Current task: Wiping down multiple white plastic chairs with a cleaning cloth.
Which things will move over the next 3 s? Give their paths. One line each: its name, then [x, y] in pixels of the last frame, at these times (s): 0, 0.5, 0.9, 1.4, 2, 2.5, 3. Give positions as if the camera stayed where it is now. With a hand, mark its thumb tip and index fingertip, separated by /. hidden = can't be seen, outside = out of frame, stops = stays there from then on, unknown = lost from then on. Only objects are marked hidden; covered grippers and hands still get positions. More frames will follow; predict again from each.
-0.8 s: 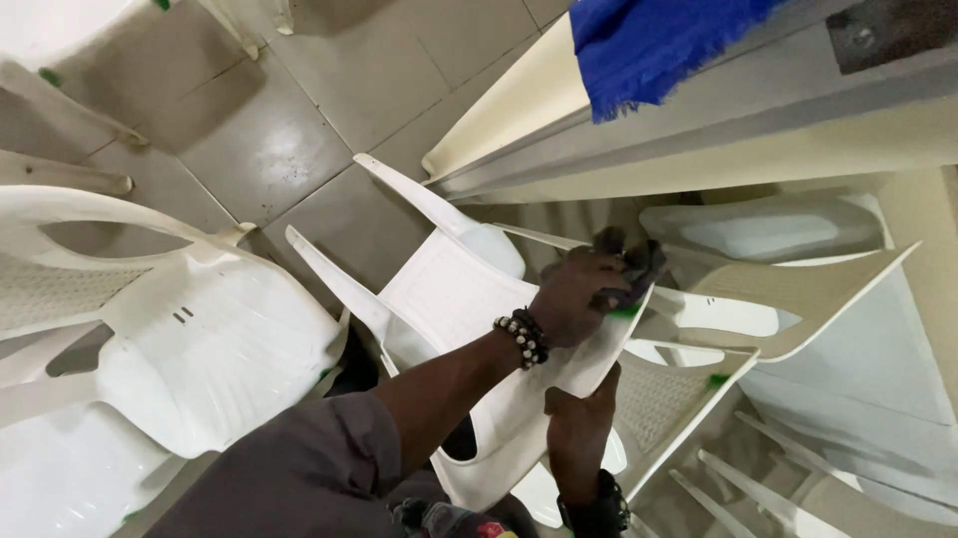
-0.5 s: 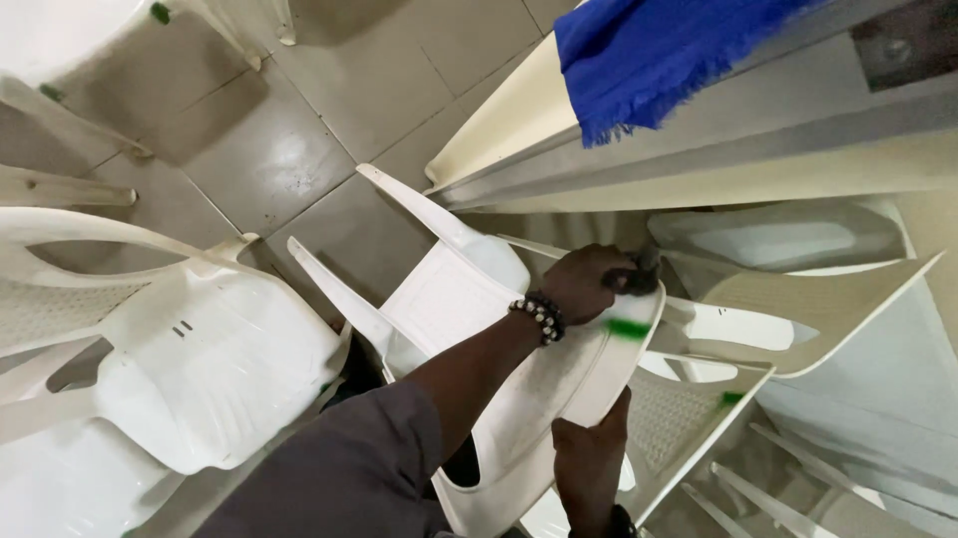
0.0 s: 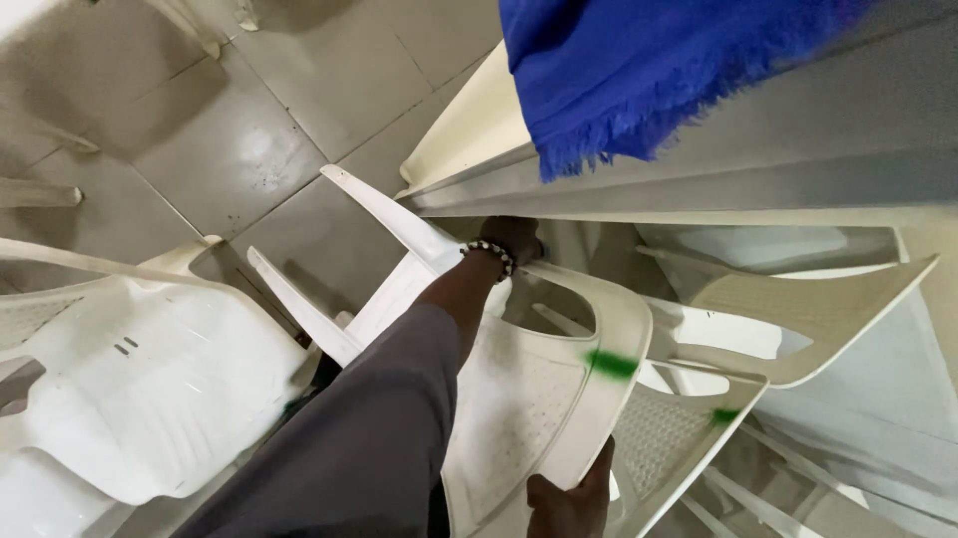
white plastic chair: [486, 371] [480, 375] [457, 404] [382, 356] [394, 392] [397, 391] [389, 402]
dark grey cleaning cloth: [613, 299] [626, 300] [636, 302] [508, 392] [390, 502] [362, 461] [334, 363]
left hand: [546, 244]/[534, 230] [542, 256]/[536, 243] [614, 316]/[591, 297] [475, 436]/[483, 424] outside/[362, 535] [330, 490]/[346, 465] [334, 373]/[325, 362]
right hand: [537, 481]/[574, 417] [530, 483]/[576, 416] [489, 473]/[543, 410] [452, 446]/[497, 399] [552, 414]/[516, 360] [538, 424]/[539, 372] [538, 472]/[529, 405]

